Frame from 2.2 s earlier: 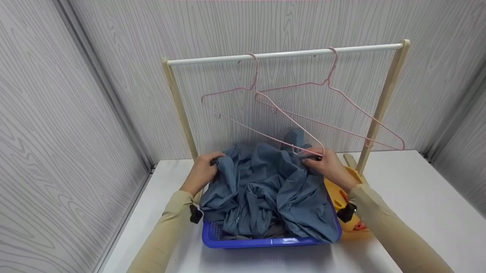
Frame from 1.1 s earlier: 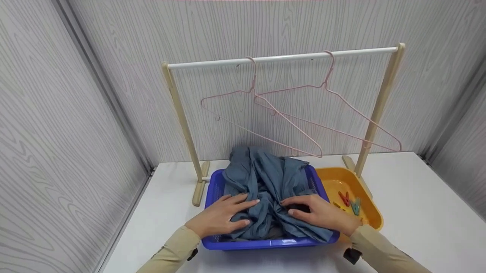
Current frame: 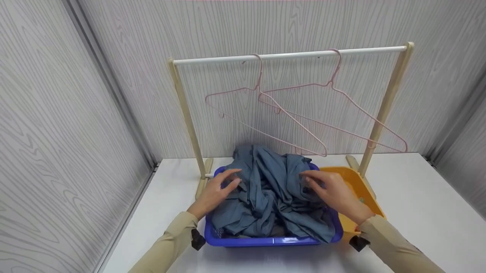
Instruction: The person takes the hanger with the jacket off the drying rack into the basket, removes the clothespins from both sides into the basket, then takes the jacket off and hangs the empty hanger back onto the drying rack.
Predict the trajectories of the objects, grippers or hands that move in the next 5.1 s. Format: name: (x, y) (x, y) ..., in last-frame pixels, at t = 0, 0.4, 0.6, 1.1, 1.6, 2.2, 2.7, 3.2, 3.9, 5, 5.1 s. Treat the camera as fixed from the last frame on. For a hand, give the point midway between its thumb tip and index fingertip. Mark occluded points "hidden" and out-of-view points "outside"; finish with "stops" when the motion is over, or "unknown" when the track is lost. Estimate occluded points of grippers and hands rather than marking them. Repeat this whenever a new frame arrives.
left hand: (237, 172) (230, 158) (236, 161) (238, 163) (235, 162) (232, 162) (229, 163) (230, 163) (230, 162) (231, 175) (231, 179)
right hand: (299, 175) (296, 153) (291, 151) (286, 159) (291, 157) (294, 159) (295, 171) (300, 182) (305, 198) stops

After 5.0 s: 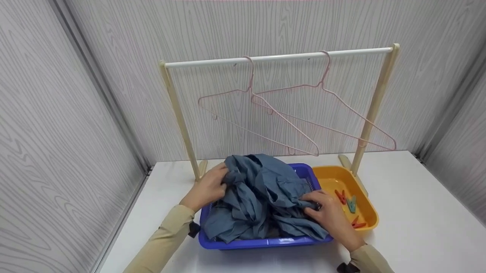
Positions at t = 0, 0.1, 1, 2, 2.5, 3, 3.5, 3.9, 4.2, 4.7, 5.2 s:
left hand: (225, 176) (225, 180) (226, 213) (217, 172) (215, 174) (235, 198) (238, 209) (241, 190) (232, 172) (225, 179) (236, 185)

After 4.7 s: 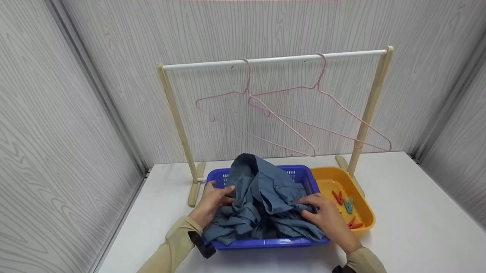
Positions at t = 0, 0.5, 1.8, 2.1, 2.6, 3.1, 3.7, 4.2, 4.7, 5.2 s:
left hand: (222, 180) (234, 187) (228, 189) (233, 193) (242, 194) (229, 192) (232, 208) (240, 208) (255, 208) (255, 210)
right hand: (295, 202) (295, 203) (295, 202) (296, 199) (296, 200) (296, 200) (296, 200) (296, 188) (263, 189) (260, 202)

